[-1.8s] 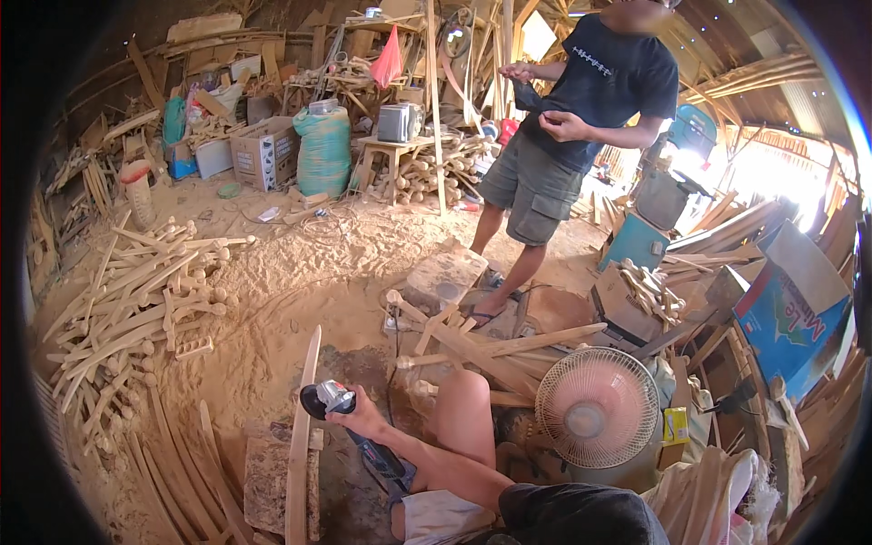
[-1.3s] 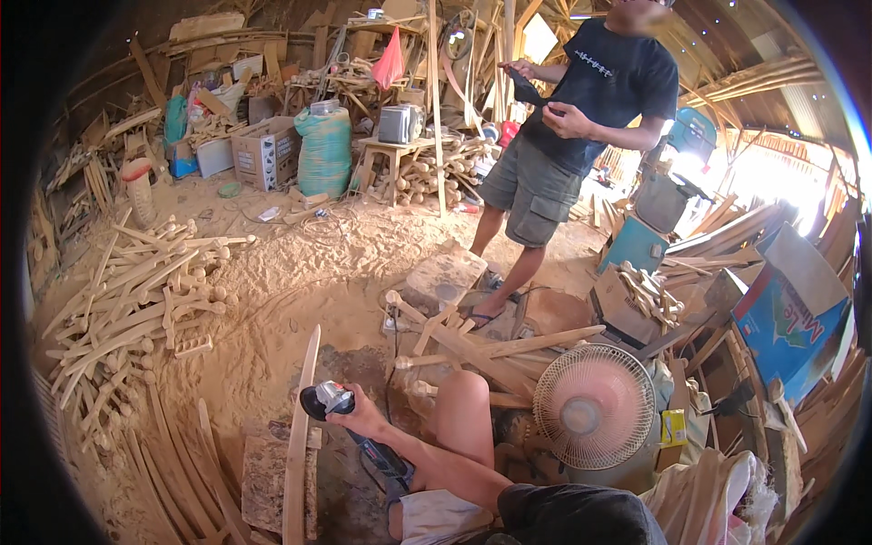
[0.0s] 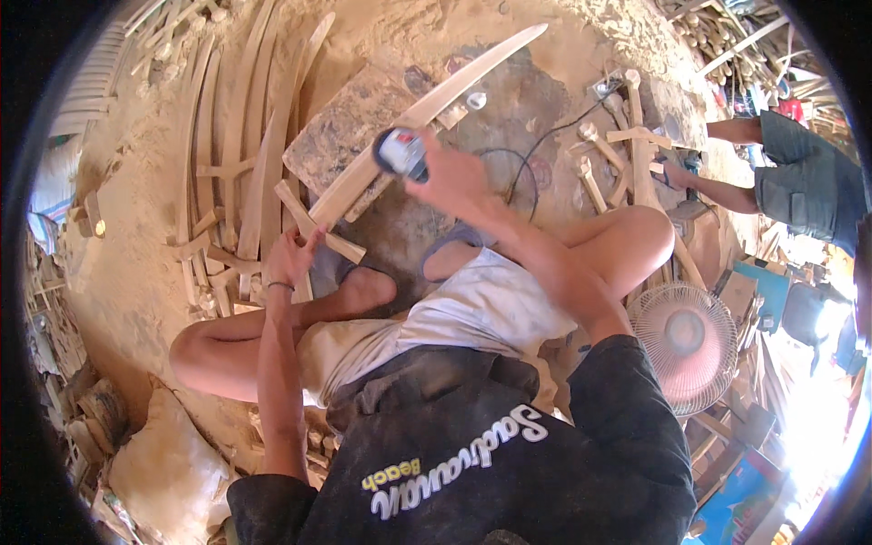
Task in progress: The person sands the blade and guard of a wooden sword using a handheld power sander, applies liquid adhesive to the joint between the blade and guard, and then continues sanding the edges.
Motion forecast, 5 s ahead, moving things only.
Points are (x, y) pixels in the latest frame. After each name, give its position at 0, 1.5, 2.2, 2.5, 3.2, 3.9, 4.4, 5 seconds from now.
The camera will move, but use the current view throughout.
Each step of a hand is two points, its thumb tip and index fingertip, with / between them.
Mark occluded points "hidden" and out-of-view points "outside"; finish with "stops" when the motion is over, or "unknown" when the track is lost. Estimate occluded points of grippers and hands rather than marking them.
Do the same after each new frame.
angle grinder with sanding disc: (433, 180) (493, 144) (490, 130) (406, 191) (430, 173) (520, 129) (414, 204) (496, 146)
left hand: (325, 224)/(306, 240) (323, 228)/(302, 246) (325, 230)/(301, 253) (324, 227)/(301, 251) (322, 231)/(296, 235) (314, 221)/(296, 234) (293, 214)/(289, 242) (296, 214)/(293, 240)
right hand: (410, 181)/(424, 130) (462, 132)/(490, 95) (462, 116)/(492, 82) (394, 196)/(392, 149) (407, 178)/(428, 125) (491, 108)/(531, 79) (398, 214)/(406, 160) (467, 136)/(501, 101)

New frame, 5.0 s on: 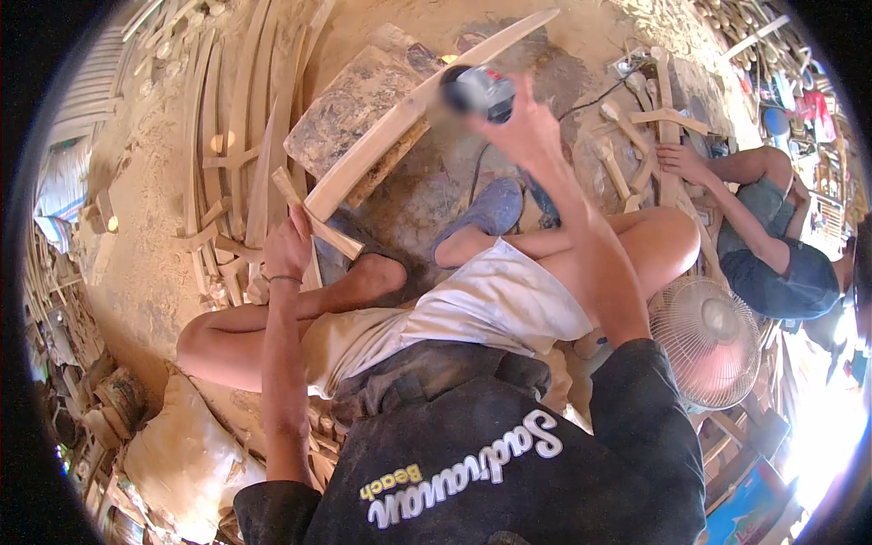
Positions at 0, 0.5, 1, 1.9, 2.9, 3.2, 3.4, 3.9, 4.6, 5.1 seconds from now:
angle grinder with sanding disc: (507, 123) (465, 136) (588, 121) (607, 124) (571, 119) (600, 125) (589, 123) (581, 117) (579, 125) (575, 124)
curved wooden sword with crossguard: (386, 131) (384, 128) (401, 113) (360, 58) (317, 140) (340, 138) (309, 135) (266, 135) (264, 159) (226, 170)
left hand: (299, 202)/(300, 227) (296, 209)/(295, 223) (316, 187)/(288, 180) (317, 156)/(305, 123) (269, 217)/(263, 203) (280, 208)/(274, 216) (263, 191)/(252, 207) (139, 230)/(163, 268) (154, 258)/(196, 304) (256, 308)/(306, 385)
right hand: (474, 113)/(510, 75) (436, 137)/(469, 92) (580, 78)/(623, 87) (614, 79)/(642, 91) (567, 69)/(606, 72) (602, 74)/(613, 69) (592, 67)/(610, 69) (588, 59)/(597, 64) (586, 65)/(595, 72) (584, 65)/(591, 69)

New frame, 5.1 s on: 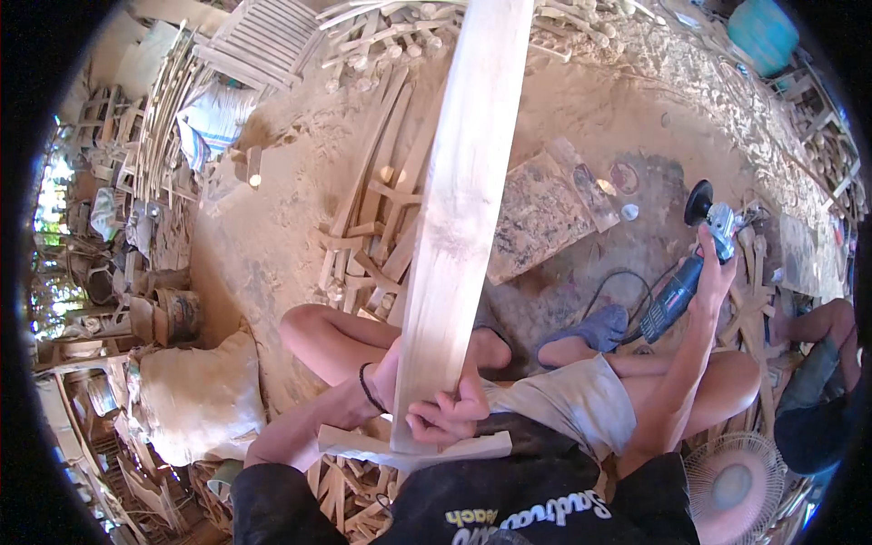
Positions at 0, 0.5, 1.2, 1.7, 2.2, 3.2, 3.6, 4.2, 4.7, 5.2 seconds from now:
curved wooden sword with crossguard: (456, 218) (456, 221) (444, 176) (458, 157) (427, 140) (454, 231) (451, 285) (401, 254) (416, 228) (240, 398)
left hand: (447, 321)/(430, 394) (435, 325)/(427, 403) (430, 340)/(422, 395) (414, 299)/(457, 339) (374, 326)/(342, 312) (351, 401)/(350, 360) (321, 416)/(338, 405) (333, 424)/(351, 408) (339, 370)/(346, 343) (248, 396)/(245, 401)
right hand: (704, 222)/(710, 225) (699, 222)/(705, 228) (697, 224)/(710, 226) (694, 222)/(709, 225) (694, 227)/(709, 233) (694, 222)/(711, 228) (685, 220)/(702, 223) (685, 223)/(703, 228) (687, 222)/(697, 226) (699, 224)/(703, 236)

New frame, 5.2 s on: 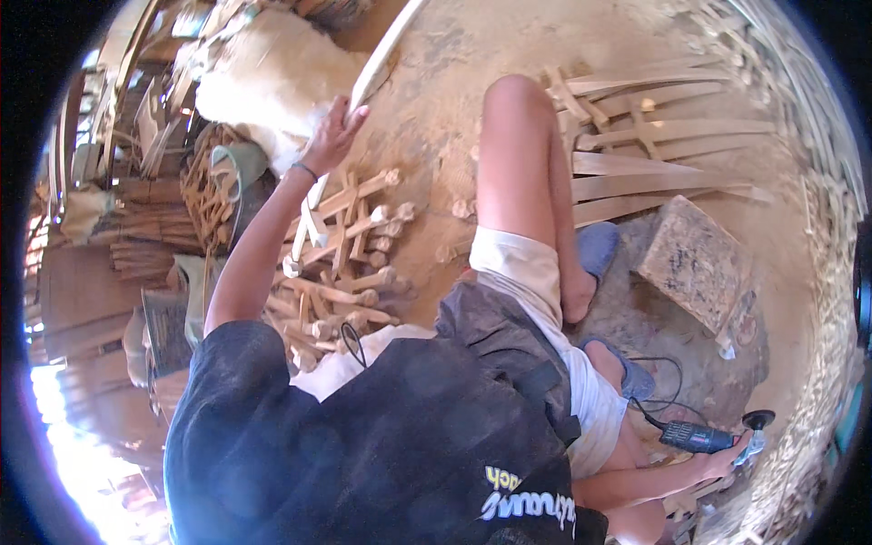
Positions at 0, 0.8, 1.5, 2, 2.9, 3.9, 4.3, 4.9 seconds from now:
angle grinder with sanding disc: (708, 439) (704, 395) (708, 433) (696, 432) (705, 429) (693, 398) (677, 373) (675, 352)
curved wooden sword with crossguard: (357, 102) (130, 252) hidden hidden hidden hidden hidden hidden
wooden sword with wide crossguard: (634, 165) (634, 165) (634, 165) (620, 159) (713, 192) (709, 245) stops
left hand: (370, 108)/(355, 110) (169, 225)/(147, 230) (357, 75)/(351, 71) (536, 168)/(538, 159) (654, 251)/(653, 233) (622, 330)/(613, 331) (616, 341)/(620, 323) (622, 334)/(622, 318)
right hand: (749, 424)/(738, 430) (742, 370)/(734, 373) (755, 417)/(747, 424) (742, 424)/(738, 424) (750, 418)/(748, 423) (734, 365)/(750, 386) (692, 338)/(726, 352) (680, 324)/(714, 334)

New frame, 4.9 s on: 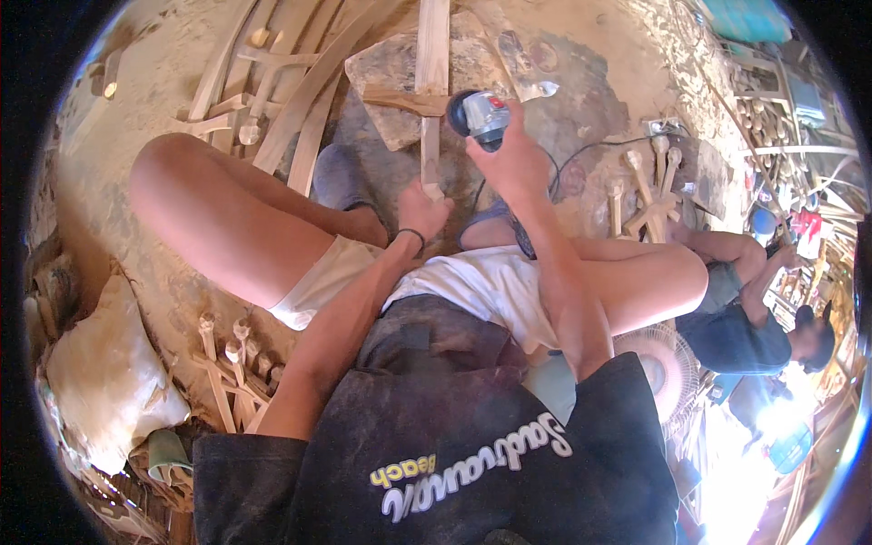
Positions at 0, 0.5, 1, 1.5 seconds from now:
angle grinder with sanding disc: (499, 161) (472, 157) (514, 157) (519, 156)
right hand: (472, 140)/(512, 105) (444, 148)/(479, 102) (489, 132)/(531, 105) (497, 135)/(536, 104)

